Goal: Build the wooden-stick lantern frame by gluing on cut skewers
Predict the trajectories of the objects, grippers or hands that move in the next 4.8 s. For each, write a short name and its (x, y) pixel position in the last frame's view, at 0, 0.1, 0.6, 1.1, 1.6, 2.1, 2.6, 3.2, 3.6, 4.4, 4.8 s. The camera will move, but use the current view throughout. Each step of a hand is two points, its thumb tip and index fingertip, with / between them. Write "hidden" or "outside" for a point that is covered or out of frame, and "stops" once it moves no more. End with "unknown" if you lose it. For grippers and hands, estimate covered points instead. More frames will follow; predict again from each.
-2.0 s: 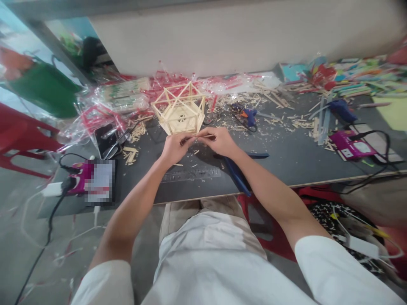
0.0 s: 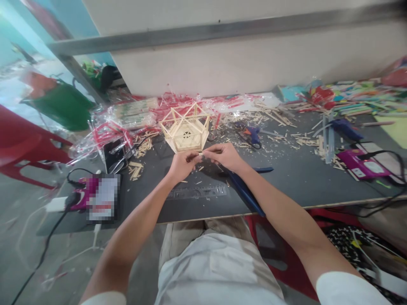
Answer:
blue-handled cutters: (242, 186) (242, 186) (242, 186) (242, 186) (242, 186) (242, 186) (242, 186) (242, 186) (239, 179) (217, 178) (218, 177)
thin wooden skewer: (205, 152) (205, 153) (206, 153) (205, 154) (205, 154) (205, 153) (206, 153) (209, 150) (207, 146) (209, 147) (214, 149)
left hand: (202, 157)/(201, 159) (202, 157)/(201, 159) (202, 158)/(201, 159) (205, 158)/(200, 160) (205, 159)/(200, 160) (203, 157)/(201, 161) (203, 157)/(201, 162) (197, 153)/(197, 158) (195, 151)/(196, 157) (199, 152)/(198, 158) (201, 154)/(201, 159)
right hand: (202, 155)/(204, 155) (202, 155)/(204, 155) (202, 155)/(203, 156) (201, 156)/(203, 157) (202, 156)/(203, 157) (202, 156)/(203, 157) (202, 157)/(203, 157) (234, 184)/(246, 160) (242, 181)/(248, 173) (215, 179)/(221, 184) (214, 177)/(220, 183)

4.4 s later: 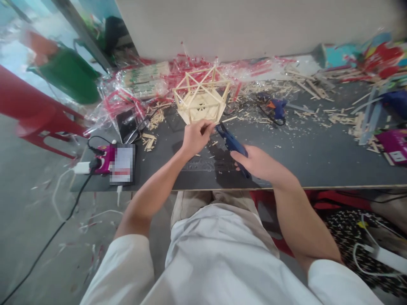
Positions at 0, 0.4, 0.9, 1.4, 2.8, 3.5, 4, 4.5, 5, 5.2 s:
blue-handled cutters: (236, 148) (239, 147) (237, 142) (236, 143) (239, 165) (274, 150) (264, 155) stops
thin wooden skewer: (224, 121) (229, 123) (231, 125) (231, 124) (225, 151) (264, 112) (264, 112) (255, 114) (247, 107) (245, 108)
short wooden stick piece: hidden hidden hidden hidden hidden (209, 141) (211, 138) (215, 140) (214, 134) (216, 131)
left hand: (214, 124)/(212, 131) (217, 126)/(215, 132) (220, 126)/(217, 135) (219, 128)/(217, 133) (215, 161)/(215, 166) (206, 142)/(205, 146) (210, 138)/(205, 146) (212, 140)/(209, 145) (212, 136)/(209, 141) (214, 134)/(212, 139)
right hand: (229, 152)/(235, 158) (229, 151)/(234, 157) (226, 150)/(232, 157) (226, 150)/(231, 159) (235, 173)/(243, 183) (264, 161)/(273, 154) (262, 131)/(263, 129) (258, 118)/(260, 120) (245, 115)/(242, 119) (240, 119)/(239, 121)

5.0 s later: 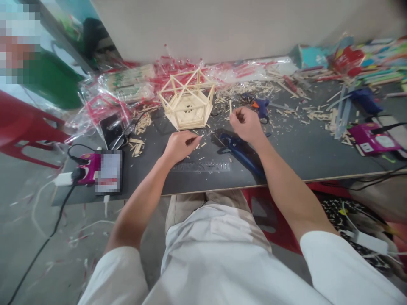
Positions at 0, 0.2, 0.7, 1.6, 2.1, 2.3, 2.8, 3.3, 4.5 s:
thin wooden skewer: (231, 108) (229, 110) (228, 123) (224, 128) (222, 129) (222, 128) (220, 129) (220, 131) (218, 133)
short wooden stick piece: (202, 136) (203, 134) (217, 126) (212, 129) (214, 129) (213, 128) (214, 128) (215, 130) (213, 133)
left hand: (199, 138)/(197, 144) (201, 136)/(200, 141) (217, 127)/(217, 131) (210, 134)/(210, 132) (213, 132)/(213, 130) (213, 133)/(213, 129) (212, 132)/(212, 128) (212, 131)/(213, 129) (217, 137)/(213, 136)
right hand: (230, 116)/(228, 120) (225, 120)/(225, 123) (216, 127)/(222, 127) (216, 132)/(216, 126) (216, 131)/(219, 130) (216, 130)/(220, 131) (215, 131)/(220, 132) (220, 133)/(223, 133) (214, 136)/(221, 136)

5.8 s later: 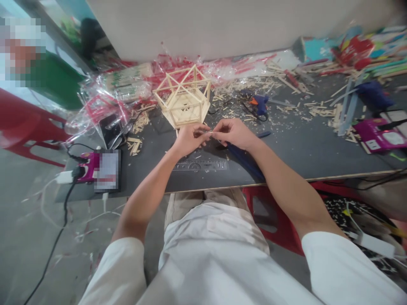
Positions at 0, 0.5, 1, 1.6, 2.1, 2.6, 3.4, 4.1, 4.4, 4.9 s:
blue-handled cutters: (242, 158) (242, 158) (242, 158) (242, 158) (242, 158) (242, 158) (242, 158) (243, 136) (227, 142) (220, 138)
thin wooden skewer: (213, 132) (215, 132) (215, 132) (215, 132) (214, 134) (215, 135) (212, 127) (210, 119) stops
left hand: (211, 134)/(211, 133) (211, 137)/(211, 134) (211, 139)/(211, 135) (213, 136)/(209, 139) (212, 138)/(210, 140) (215, 135)/(209, 142) (205, 127)/(202, 137) (200, 121)/(201, 132) (200, 119)/(200, 132) (204, 121)/(203, 131)
right hand: (208, 137)/(216, 136) (208, 136)/(216, 136) (209, 136)/(215, 136) (209, 137)/(215, 137) (209, 137)/(216, 137) (208, 139)/(216, 138) (233, 149)/(238, 129) (239, 142)/(243, 149) (221, 148)/(228, 153) (214, 143)/(217, 148)

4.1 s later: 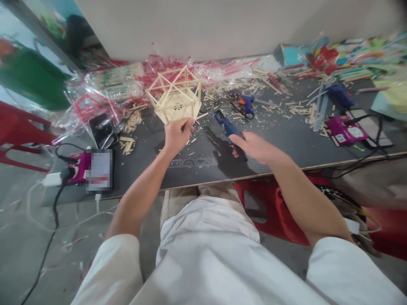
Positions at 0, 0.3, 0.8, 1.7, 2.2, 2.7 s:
blue-handled cutters: (231, 132) (217, 138) (211, 134) (207, 131) (206, 131) (226, 125)
left hand: (191, 120)/(193, 130) (191, 117)/(192, 130) (195, 119)/(195, 129) (196, 121)/(196, 127) (196, 122)/(197, 127) (191, 133)/(188, 137)
right hand: (229, 138)/(232, 145) (212, 144)/(218, 149) (205, 140)/(209, 144) (206, 133)/(211, 153) (209, 136)/(211, 152) (228, 133)/(228, 146)

